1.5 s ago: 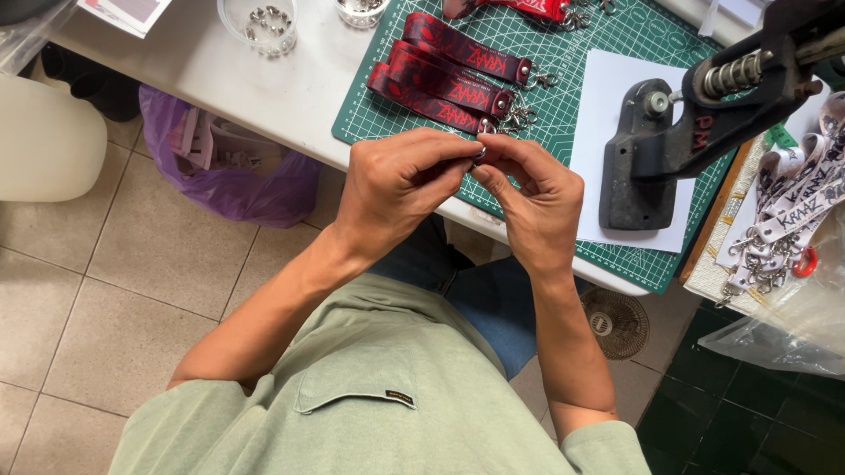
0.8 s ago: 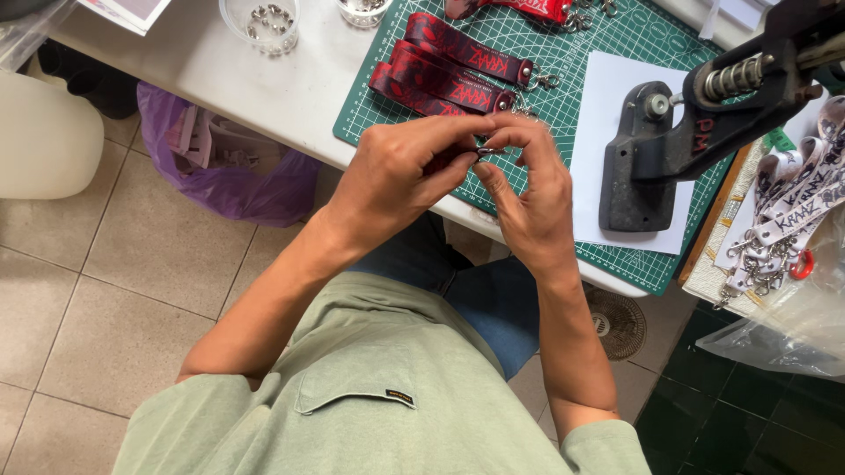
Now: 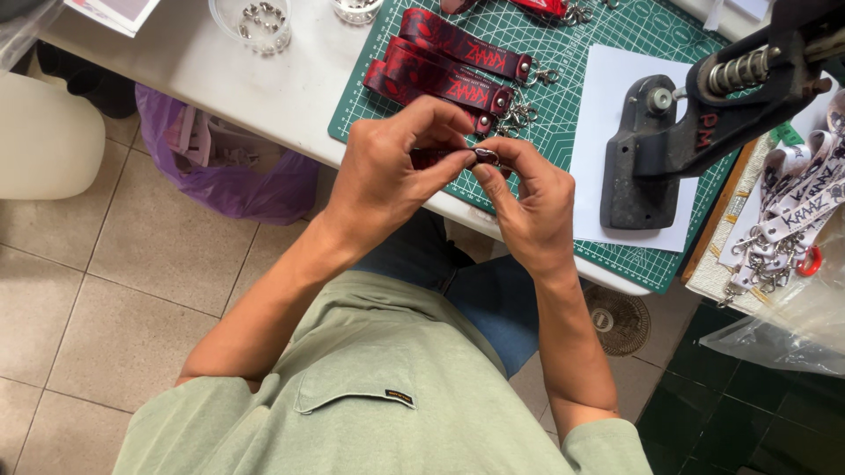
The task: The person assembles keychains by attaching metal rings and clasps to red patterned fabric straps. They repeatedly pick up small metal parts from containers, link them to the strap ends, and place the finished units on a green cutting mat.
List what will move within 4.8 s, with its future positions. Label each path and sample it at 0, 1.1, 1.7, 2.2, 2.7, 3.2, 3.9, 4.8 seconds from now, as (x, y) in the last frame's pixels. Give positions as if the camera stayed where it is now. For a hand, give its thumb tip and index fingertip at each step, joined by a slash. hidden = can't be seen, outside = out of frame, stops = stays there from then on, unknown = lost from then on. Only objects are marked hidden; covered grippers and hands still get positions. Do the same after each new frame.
dark red patterned strap with metal clasp: (436, 157) (440, 158) (445, 158) (475, 203) (473, 214) (474, 230) (475, 220) (471, 184)
left hand: (470, 152)/(466, 122) (469, 153)/(472, 141) (474, 155)/(473, 142) (503, 215)/(509, 190) (494, 224)/(500, 203) (490, 237)/(499, 215) (498, 235)/(501, 213) (483, 196)/(476, 175)
right hand: (474, 168)/(478, 145) (476, 164)/(479, 146) (478, 163)/(481, 152) (507, 194)/(529, 201) (498, 203)/(528, 210) (474, 229)/(516, 224) (480, 223)/(526, 218) (500, 192)/(504, 183)

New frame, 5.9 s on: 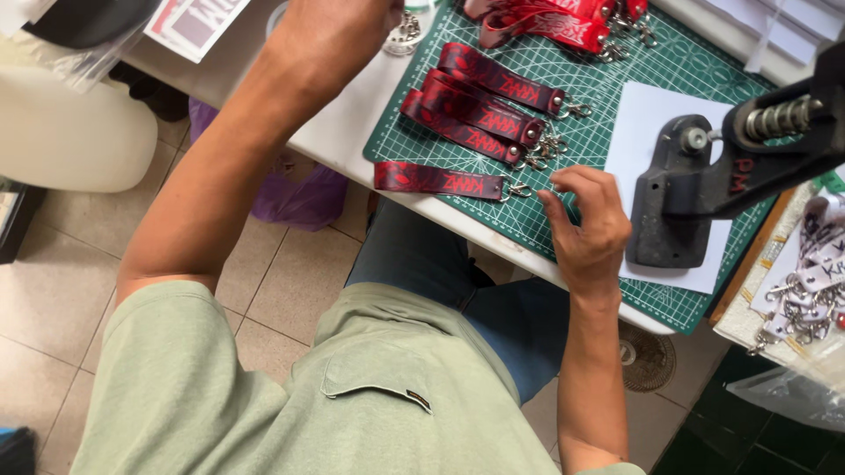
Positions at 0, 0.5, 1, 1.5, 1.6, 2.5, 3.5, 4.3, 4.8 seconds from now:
dark red patterned strap with metal clasp: (440, 181) (440, 181) (440, 181) (440, 181) (440, 181) (442, 184) (445, 188) (458, 188) (463, 191)
right hand: (538, 186)/(556, 179) (535, 183)/(537, 179) (550, 181)/(558, 178) (518, 221)/(530, 213) (517, 226)/(527, 219) (507, 212)/(512, 199) (513, 210)/(530, 177) (514, 204)/(523, 192) (521, 203)/(527, 193)

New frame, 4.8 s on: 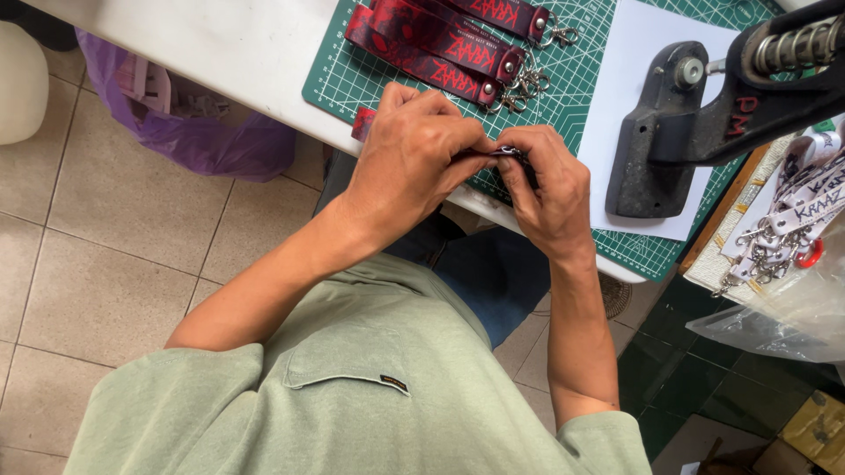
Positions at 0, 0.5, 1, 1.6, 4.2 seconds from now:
dark red patterned strap with metal clasp: (429, 140) (435, 138) (422, 142) (451, 109) (448, 34)
left hand: (497, 163)/(484, 149) (491, 159)/(486, 130) (491, 161)/(487, 145) (459, 89)/(446, 64) outside
right hand: (496, 152)/(502, 140) (513, 151)/(505, 146) (499, 151)/(500, 150) (504, 134)/(518, 109) (544, 114)/(546, 99)

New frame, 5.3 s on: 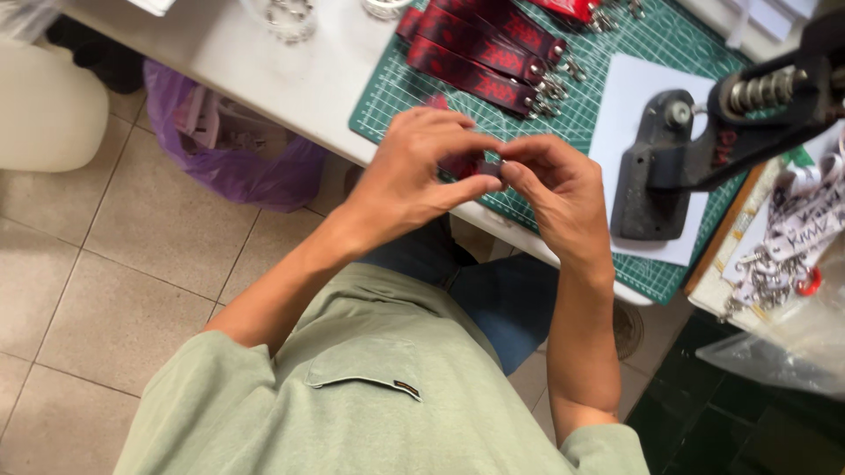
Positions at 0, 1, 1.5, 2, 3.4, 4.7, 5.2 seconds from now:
dark red patterned strap with metal clasp: (462, 156) (376, 194) (348, 188) (321, 157) (370, 136) (446, 165) (442, 181)
small silver rivet: hidden hidden hidden hidden (487, 90) (487, 160) (483, 172)
left hand: (497, 184)/(497, 144) (409, 197)/(406, 184) (375, 189)/(376, 179) (350, 145)/(353, 140) (395, 129)/(405, 116) (482, 163)/(482, 151) (483, 181)/(483, 169)
right hand: (508, 168)/(505, 152) (376, 37)/(371, 17) (329, 19)/outside outside (495, 88)/(493, 79) (492, 163)/(495, 152) (486, 180)/(487, 162)

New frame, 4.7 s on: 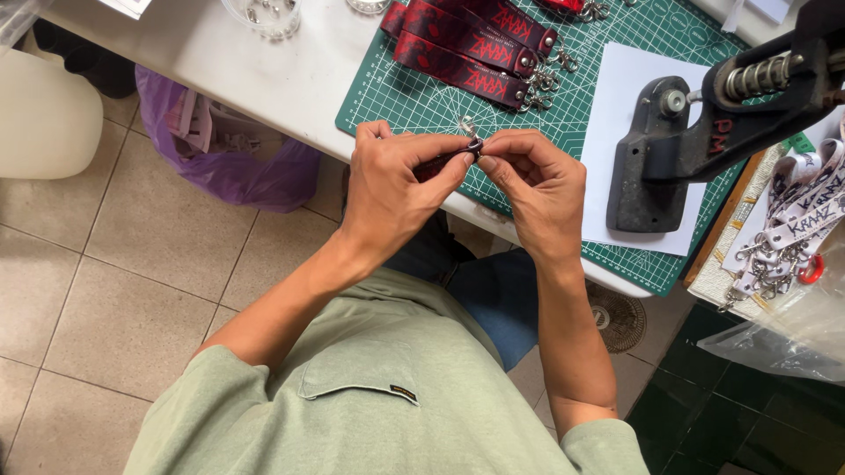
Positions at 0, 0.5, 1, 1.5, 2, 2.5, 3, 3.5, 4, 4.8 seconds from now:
dark red patterned strap with metal clasp: (436, 162) (434, 178) (433, 178) (438, 180) (445, 176) (446, 178) (449, 179) (455, 176) (455, 180) (437, 116)
small silver rivet: (478, 156) (475, 168) (476, 167) (476, 183) (489, 175) (499, 176) (499, 179) (510, 176) (511, 179) (494, 137)
left hand: (472, 159)/(471, 147) (474, 177)/(474, 165) (474, 172)/(474, 163) (470, 189)/(472, 172) (481, 185)/(478, 174) (488, 193)/(485, 179) (493, 193)/(486, 184) (500, 191)/(494, 178) (497, 190)/(497, 179) (411, 102)/(418, 83)
right hand: (483, 159)/(486, 147) (478, 176)/(478, 158) (474, 171)/(476, 159) (478, 193)/(479, 181) (486, 184)/(488, 169) (498, 186)/(499, 169) (498, 189)/(499, 173) (508, 187)/(509, 170) (508, 190)/(510, 178) (506, 148)/(507, 139)

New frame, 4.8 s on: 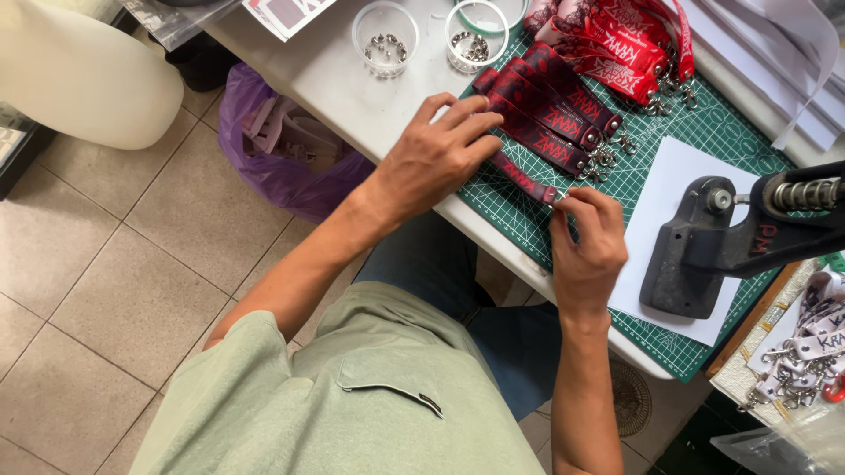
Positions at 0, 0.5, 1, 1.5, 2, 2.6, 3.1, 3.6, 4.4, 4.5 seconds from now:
left hand: (483, 151)/(495, 136) (426, 26)/(422, 19) (472, 14)/(483, 6) (484, 24)/(480, 17) (551, 243)/(550, 242) (529, 185)/(534, 159) (535, 206)/(538, 183) (536, 209)/(539, 195) stops
right hand: (558, 209)/(561, 201) (569, 211)/(574, 195) (571, 208)/(576, 193) (572, 208)/(576, 193) (533, 253)/(553, 230) (586, 216)/(595, 213) (559, 216)/(562, 207) (539, 214)/(544, 207) (542, 209)/(552, 195) (543, 210)/(553, 196)

